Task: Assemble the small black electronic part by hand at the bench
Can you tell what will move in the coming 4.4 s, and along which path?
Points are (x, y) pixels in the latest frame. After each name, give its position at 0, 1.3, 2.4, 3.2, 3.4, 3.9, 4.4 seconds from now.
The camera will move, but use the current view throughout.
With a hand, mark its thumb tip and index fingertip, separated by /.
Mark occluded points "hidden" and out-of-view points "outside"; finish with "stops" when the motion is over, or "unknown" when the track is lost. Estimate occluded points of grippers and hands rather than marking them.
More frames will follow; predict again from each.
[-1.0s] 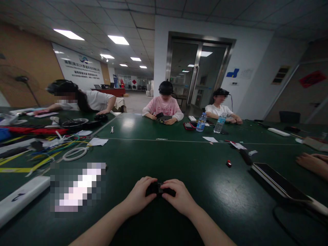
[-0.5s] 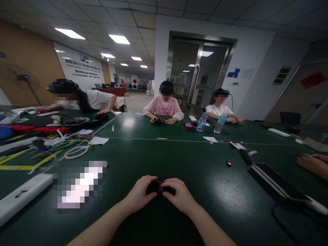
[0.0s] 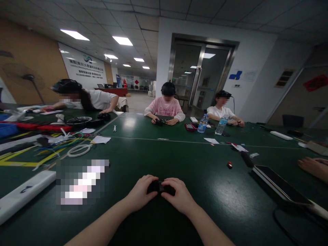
tiny dark connector piece: (161, 186) (170, 179) (181, 171) (175, 175) (173, 177) (162, 184) (161, 187)
right hand: (163, 195)/(161, 185) (171, 184)/(170, 177) (181, 175)/(181, 168) (176, 179)/(175, 172) (173, 181)/(172, 173) (163, 190)/(161, 183) (163, 197)/(160, 184)

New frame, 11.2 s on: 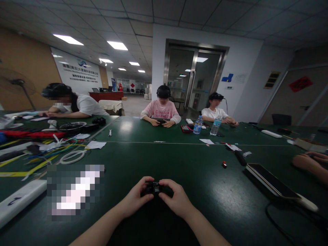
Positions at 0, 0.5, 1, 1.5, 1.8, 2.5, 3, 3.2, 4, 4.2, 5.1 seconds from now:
tiny dark connector piece: (156, 189) (157, 188) (157, 190) (158, 190) (157, 190) (164, 183) (170, 179) (172, 178) (173, 178) (173, 178) (157, 190)
right hand: (161, 195)/(158, 184) (161, 195)/(158, 184) (159, 197)/(156, 187) (158, 197)/(156, 189) (159, 197)/(156, 189) (165, 188)/(163, 181) (171, 183)/(170, 176) (173, 181)/(172, 173) (173, 181)/(172, 175) (173, 182)/(172, 175) (158, 197)/(155, 189)

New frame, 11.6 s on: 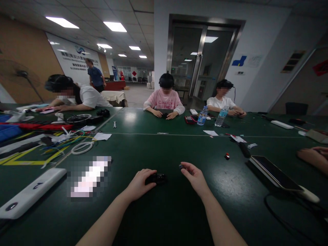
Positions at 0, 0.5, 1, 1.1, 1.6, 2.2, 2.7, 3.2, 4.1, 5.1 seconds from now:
tiny dark connector piece: (181, 166) (182, 166) (177, 168) (176, 168) (164, 176) (161, 180) stops
right hand: (182, 170)/(181, 163) (182, 170)/(182, 162) (178, 172)/(177, 165) (176, 172)/(175, 165) (166, 179)/(164, 173) (162, 186)/(159, 179) (164, 186)/(160, 174) (164, 185)/(161, 174) (163, 185)/(160, 177) (162, 187)/(160, 180)

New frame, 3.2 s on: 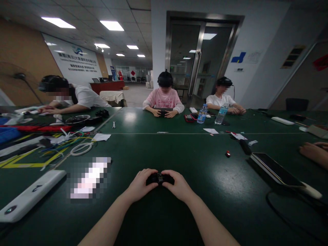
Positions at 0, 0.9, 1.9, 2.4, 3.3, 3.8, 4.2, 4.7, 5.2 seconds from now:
tiny dark connector piece: (160, 178) (160, 179) (161, 181) (163, 179) (176, 166) (182, 164) (175, 167) (165, 175) (160, 179)
right hand: (164, 184)/(161, 173) (163, 184)/(160, 176) (162, 186)/(160, 180) (163, 184)/(161, 177) (177, 171)/(176, 164) (182, 166)/(182, 162) (175, 171)/(175, 164) (165, 180)/(163, 173) (162, 186)/(159, 180)

